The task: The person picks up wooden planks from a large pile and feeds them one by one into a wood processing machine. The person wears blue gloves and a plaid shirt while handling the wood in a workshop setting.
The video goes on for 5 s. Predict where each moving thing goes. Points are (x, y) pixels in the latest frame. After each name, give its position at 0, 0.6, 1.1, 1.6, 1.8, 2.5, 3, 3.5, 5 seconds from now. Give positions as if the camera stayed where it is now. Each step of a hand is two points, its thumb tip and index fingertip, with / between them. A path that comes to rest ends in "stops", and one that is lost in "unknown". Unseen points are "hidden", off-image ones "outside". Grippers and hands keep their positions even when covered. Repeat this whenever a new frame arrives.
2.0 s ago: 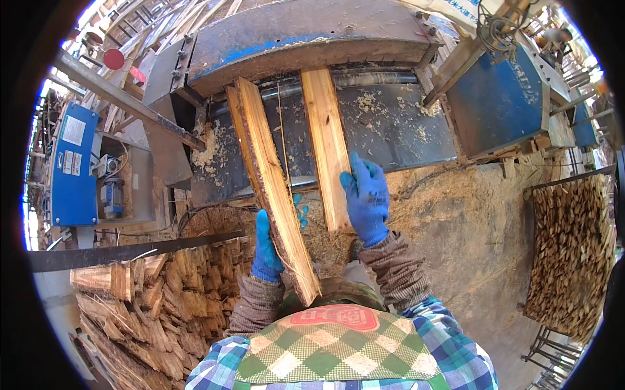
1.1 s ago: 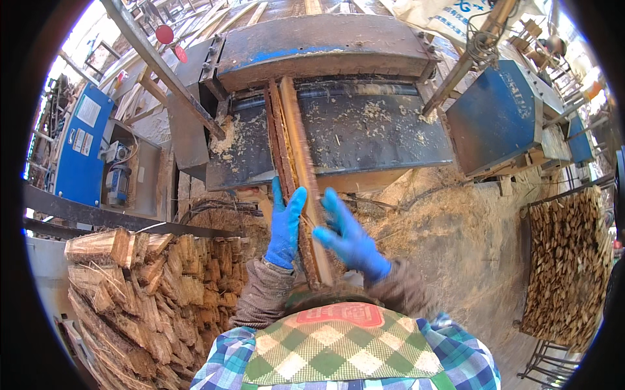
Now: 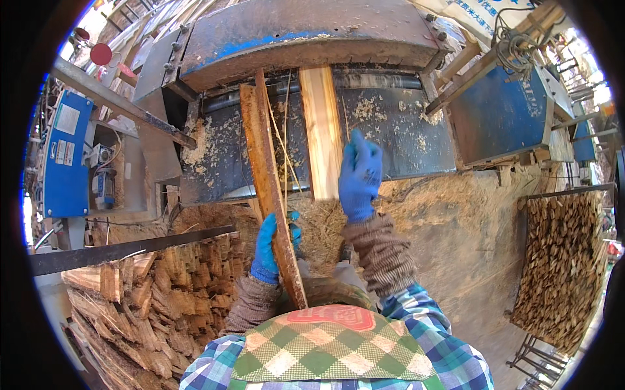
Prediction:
bark-edged wooden plank: (275, 185) (300, 195) (368, 194) (368, 159) (364, 135) hidden hidden hidden hidden
reddish bark-covered plank: (261, 171) (276, 192) (296, 195) (293, 188) (281, 170) hidden hidden hidden hidden
left hand: (269, 219)/(287, 211) (296, 211)/(281, 190) (308, 211)/(282, 189) (306, 218)/(280, 195) (301, 210)/(271, 186) (246, 226)/(245, 210) (291, 366)/(281, 352) outside/(292, 382) (279, 242)/(299, 216)
right hand: (349, 146)/(360, 130) (339, 174)/(346, 150) (381, 243)/(391, 220) (382, 194)/(397, 175) (386, 151)/(398, 134) (388, 115)/(392, 102) (220, 369)/(184, 374) (150, 382)/outside (373, 251)/(381, 226)

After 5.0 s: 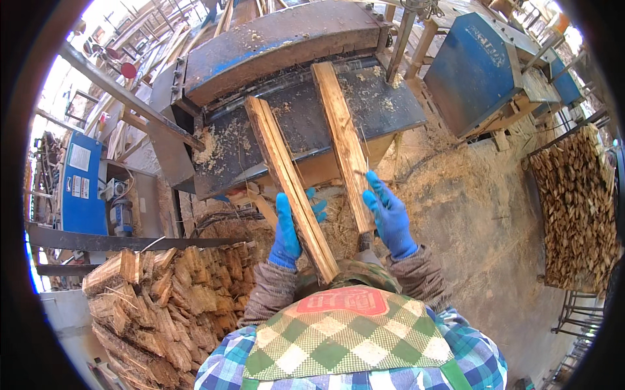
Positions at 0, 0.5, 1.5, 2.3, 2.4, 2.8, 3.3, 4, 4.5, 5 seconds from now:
rough wooden plank: (346, 146) (349, 122) hidden hidden hidden hidden hidden hidden hidden hidden
grooved wooden plank: (292, 187) (293, 162) (306, 164) (351, 127) (347, 120) (333, 86) hidden hidden hidden hidden
bark-edged wooden plank: hidden hidden (284, 173) (300, 168) (298, 166) (297, 163) (305, 163) (371, 129) (354, 95) hidden
left hand: (281, 198)/(299, 186) (280, 168)/(294, 161) (289, 168)/(297, 167) (296, 170)/(278, 163) (296, 172)/(277, 166) (298, 175)/(278, 168) (302, 164)/(287, 157) (313, 154)/(315, 147) (271, 137)/(261, 131) (291, 135)/(276, 126)
right hand: (367, 196)/(371, 175) (375, 158)/(378, 143) (343, 146)/(346, 127) (377, 160)/(380, 144) (373, 147)/(377, 133) (362, 98)/(366, 88) (351, 131)/(356, 116) (392, 155)/(392, 141) (383, 107)/(388, 92) (383, 93)/(387, 85)

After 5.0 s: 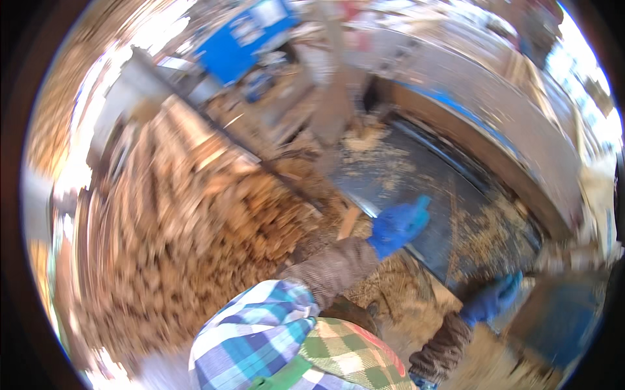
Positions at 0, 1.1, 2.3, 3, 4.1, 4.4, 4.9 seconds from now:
bark-edged wooden plank: hidden hidden (259, 230) (395, 246) (438, 233) (459, 203) hidden
wide knotted wooden plank: hidden hidden (195, 207) (359, 235) (383, 215) (377, 212) (377, 224)
left hand: (423, 219)/(424, 198) (239, 323)/(248, 316) (250, 266)/(291, 259) (336, 219)/(367, 238) (349, 204)/(377, 222) (347, 211)/(372, 232) (311, 205)/(342, 216)
right hand: (509, 276)/(519, 271) (142, 254)/(118, 251) (272, 389)/(266, 377) (373, 298)/(394, 288) (432, 275)/(447, 270) (472, 237)/(485, 235) (362, 278)/(387, 267)

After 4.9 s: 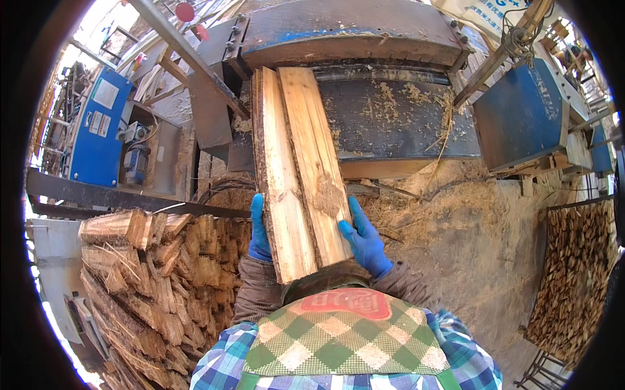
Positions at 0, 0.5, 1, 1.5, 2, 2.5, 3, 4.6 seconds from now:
wide knotted wooden plank: (316, 166) (291, 165) (291, 135) (293, 82) hidden hidden hidden hidden
wide pale wooden plank: (281, 175) (264, 165) (270, 167) (270, 164) (295, 167) (291, 137) (292, 83) hidden
wide pale wooden plank: hidden hidden hidden hidden (264, 166) (267, 162) (265, 160) (293, 95)
left hand: (254, 198)/(285, 187) (244, 188)/(267, 180) (249, 200)/(271, 196) (247, 186)/(275, 184) (249, 189)/(271, 180) (250, 190)/(273, 187) (245, 187)/(274, 179) (247, 187)/(277, 186)
right hand: (345, 216)/(355, 192) (311, 215)/(326, 191) (314, 170)/(325, 150) (315, 115)/(328, 106) (315, 228)/(330, 204) (315, 173)/(321, 155) (318, 115)/(333, 105) (312, 115)/(327, 103)

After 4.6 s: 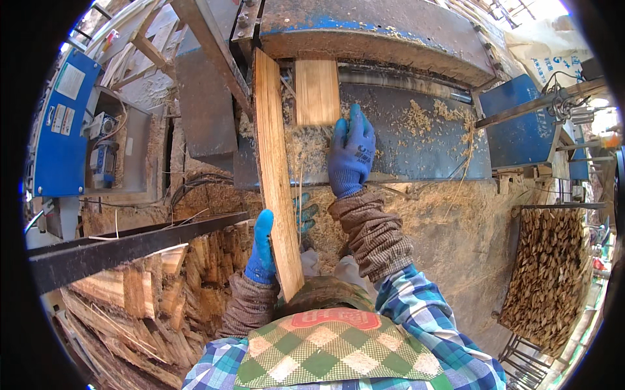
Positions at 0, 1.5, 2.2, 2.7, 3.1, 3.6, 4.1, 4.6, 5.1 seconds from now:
bark-edged wooden plank: (275, 175) (345, 110) hidden hidden hidden hidden hidden hidden hidden
bark-edged wooden plank: hidden hidden hidden hidden hidden (139, 389) outside (278, 323) (336, 210)
left hand: (264, 211)/(290, 201) (336, 166)/(320, 136) (328, 148)/(314, 126) (271, 263)/(264, 264) (335, 332)/(334, 327) (306, 361)/(305, 347) outside/(224, 389) (304, 347)/(334, 293) (323, 219)/(345, 210)
right hand: (341, 122)/(357, 108) (371, 128)/(381, 114) (328, 140)/(326, 115) (445, 152)/(452, 138) (326, 327)/(310, 317) outside outside (376, 350)/(370, 342) (392, 250)/(391, 234)

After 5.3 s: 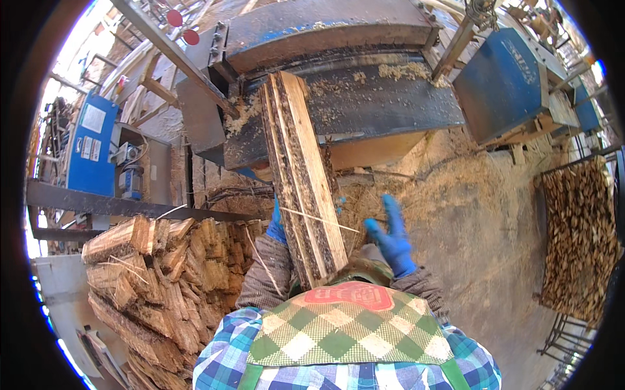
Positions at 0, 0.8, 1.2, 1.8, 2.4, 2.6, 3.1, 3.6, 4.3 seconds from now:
bark-edged wooden plank: (312, 171) (382, 128) (374, 114) (358, 58) hidden hidden hidden hidden hidden
wide wooden plank: (297, 178) (313, 162) (309, 149) (317, 144) (321, 147) (312, 141) (306, 104) hidden hidden
pale wooden plank: hidden hidden hidden (299, 151) (285, 158) (270, 152) (268, 149) (266, 155) (315, 137)
brown wooden plank: hidden hidden hidden hidden (265, 151) (250, 145) (251, 144) (248, 151) (265, 156)
left hand: (286, 179)/(314, 176) (291, 167)/(322, 163) (287, 155)/(317, 154) (271, 158)/(305, 144) (263, 172)/(286, 157) (249, 163)/(271, 152) (249, 166)/(279, 159) (241, 162)/(279, 150) (257, 167)/(249, 157)
right hand: (368, 224)/(384, 196) (409, 165)/(406, 157) (403, 150)/(406, 140) (392, 95)/(396, 88) (348, 192)/(355, 168) (337, 185)/(345, 162) (331, 108)/(338, 95) (317, 106)/(325, 95) (344, 182)/(349, 160)

